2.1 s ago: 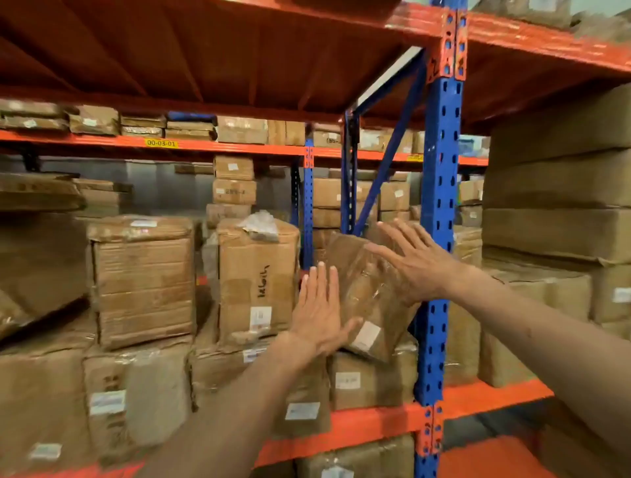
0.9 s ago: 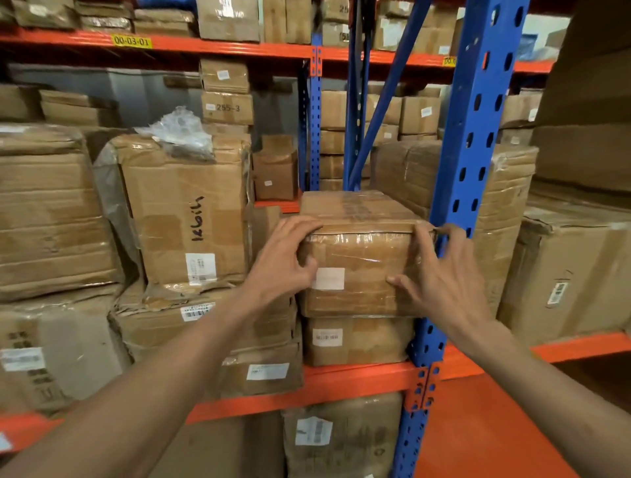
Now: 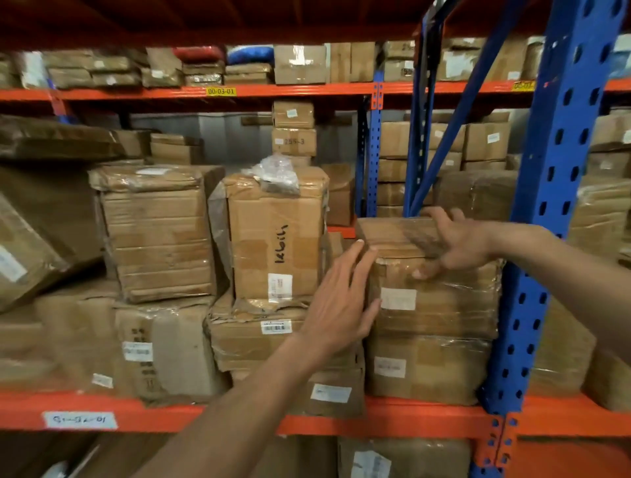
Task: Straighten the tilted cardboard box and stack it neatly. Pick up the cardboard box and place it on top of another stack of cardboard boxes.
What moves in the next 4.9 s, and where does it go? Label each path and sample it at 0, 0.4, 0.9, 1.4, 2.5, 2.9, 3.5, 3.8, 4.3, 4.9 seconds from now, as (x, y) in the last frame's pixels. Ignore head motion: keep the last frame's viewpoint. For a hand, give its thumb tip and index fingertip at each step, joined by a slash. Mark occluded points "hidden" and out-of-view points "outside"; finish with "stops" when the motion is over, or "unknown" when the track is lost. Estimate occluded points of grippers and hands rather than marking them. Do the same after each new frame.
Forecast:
glossy taped cardboard box with white label: (432, 286) (415, 290) stops
cardboard box marked 'lebih': (276, 241) (276, 242) (317, 228) (408, 211) stops
creased cardboard box: (158, 235) (158, 235) (158, 235) (158, 235) (158, 235) (177, 238) (271, 243) (320, 259) (320, 258) (305, 247)
left hand: (383, 300)/(371, 241) (277, 281)/(216, 240) (307, 269)/(278, 229) (362, 213)/(368, 162) (254, 187)/(195, 139) (164, 269)/(92, 235) (220, 256)/(226, 206) (259, 251)/(281, 205) (254, 261)/(270, 213) (83, 184)/(14, 121)
right hand: (413, 280)/(421, 208) (262, 240)/(252, 155) (323, 215)/(344, 156) (437, 215)/(477, 173) (315, 197)/(331, 116) (139, 233)/(143, 163) (266, 229)/(300, 209) (317, 254)/(352, 251) (310, 253)/(353, 258) (120, 190)/(180, 145)

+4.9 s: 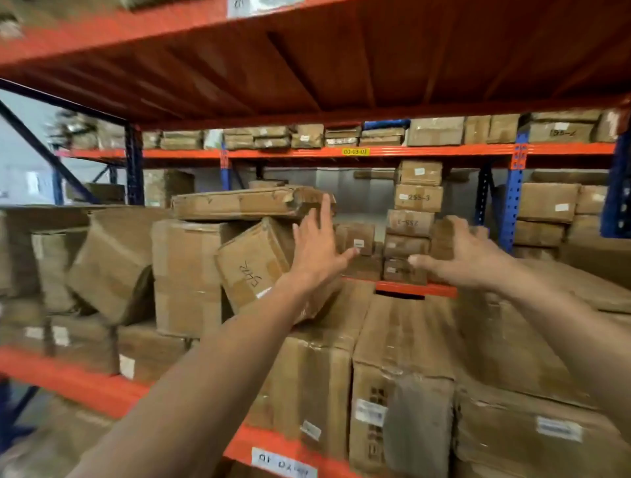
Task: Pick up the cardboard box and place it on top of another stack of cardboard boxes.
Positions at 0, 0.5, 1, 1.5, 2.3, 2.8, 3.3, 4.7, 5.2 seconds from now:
flat cardboard box marked 6992: (251, 203) (258, 206) (273, 199) (383, 165) (567, 278) (557, 276) (571, 271) stops
cardboard box marked 5472: (261, 268) (261, 268) (261, 268) (261, 268) (261, 268) (261, 268) (261, 268) (381, 298) (425, 321)
left hand: (358, 245)/(320, 192) (303, 203)/(270, 160) (252, 186)/(246, 185) (363, 143)/(328, 137) (563, 283)/(521, 248) (541, 287)/(503, 249) (305, 247)/(260, 206) (352, 294)/(358, 256) (397, 330)/(391, 264)
right hand: (408, 257)/(449, 217) (324, 187)/(344, 206) (294, 183)/(298, 191) (424, 157)/(436, 157) outside outside (357, 243)/(377, 214) (418, 310)/(426, 320) (445, 322)/(476, 271)

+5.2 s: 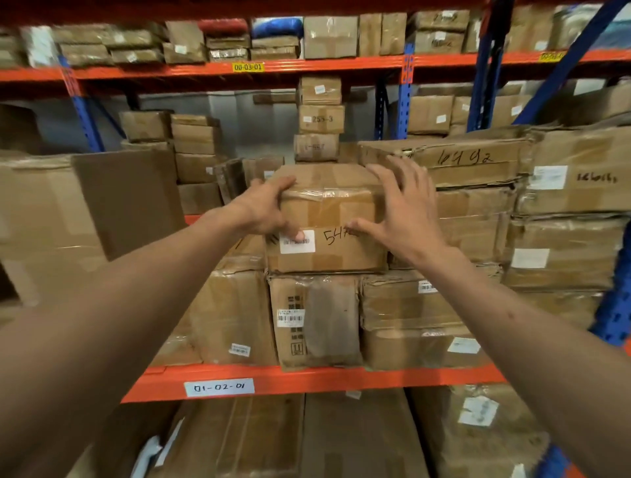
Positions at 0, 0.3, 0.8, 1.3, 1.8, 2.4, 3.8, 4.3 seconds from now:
cardboard box marked 5472: (327, 225) (324, 222) (331, 222) (261, 205) stops
cardboard box marked 3503: (74, 217) (74, 217) (74, 217) (59, 231) (67, 234) (85, 212) (93, 252) (58, 248)
left hand: (303, 238)/(292, 176) (298, 234)/(295, 179) (266, 238)/(244, 174) (56, 244)/outside (65, 277)/(24, 276) (43, 218)/(34, 228) (73, 241)/(44, 214) outside
right hand: (344, 221)/(368, 168) (337, 239)/(345, 181) (299, 222)/(321, 183) (75, 207)/(89, 142) (30, 223)/(28, 158) (79, 207)/(126, 162) (145, 263)/(158, 207) (103, 253)/(170, 205)

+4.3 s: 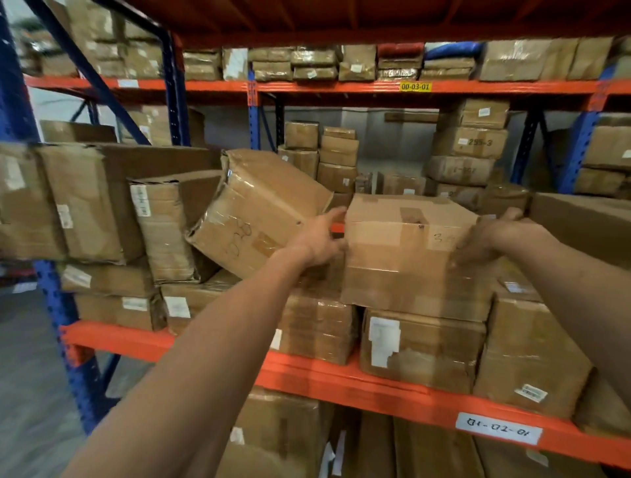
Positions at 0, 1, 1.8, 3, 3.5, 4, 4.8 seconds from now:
cardboard box marked 3503: (416, 256) (391, 256) stops
cardboard box marked 4028: (254, 215) (271, 224) (281, 238) (262, 238) (223, 224) stops
narrow cardboard box with barcode label: (173, 229) (173, 229) (173, 229) (176, 218) (173, 220) (190, 247) (193, 250)
left hand: (350, 241)/(342, 211) (238, 194)/(228, 206) (265, 192)/(273, 186) (193, 241)/(143, 239) (203, 258)/(148, 238) (178, 268)/(185, 230) (177, 281)/(186, 232)
right hand: (437, 265)/(475, 224) (295, 239)/(328, 243) (317, 227)/(341, 195) (246, 207)/(239, 176) (168, 222)/(142, 174) (195, 262)/(225, 232) (204, 265)/(233, 245)

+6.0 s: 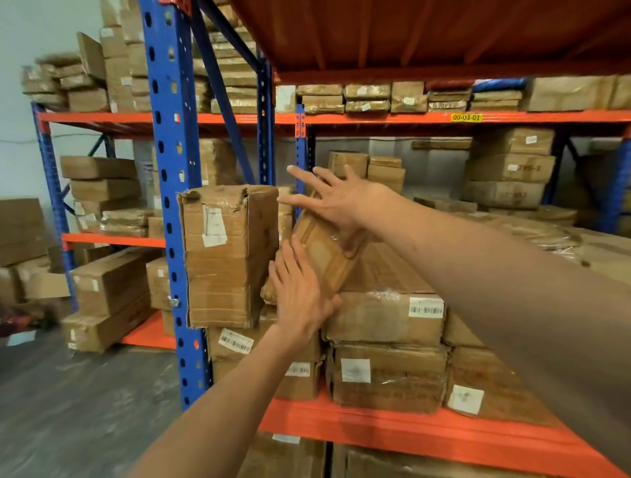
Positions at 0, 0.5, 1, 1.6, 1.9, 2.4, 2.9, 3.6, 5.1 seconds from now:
cardboard box with pale patch and small label: (320, 251) (337, 268) (394, 264) (383, 258) stops
worn cardboard box with torn label: (225, 256) (225, 256) (225, 256) (225, 256) (225, 256) (219, 252) (259, 246) (261, 261) (258, 278)
left hand: (342, 300)/(293, 239) (327, 280)/(277, 232) (378, 273)/(337, 226) (369, 269)/(325, 226) (297, 247)/(265, 216) (258, 290)/(156, 269) (263, 291)/(224, 232) (236, 318)/(230, 248) (230, 312)/(250, 259)
right hand: (349, 252)/(283, 189) (363, 285)/(362, 233) (420, 264)/(416, 229) (411, 262)/(409, 227) (380, 247)/(379, 209) (247, 209)/(160, 183) (294, 259)/(271, 199) (287, 285)/(293, 228) (296, 327)/(298, 280)

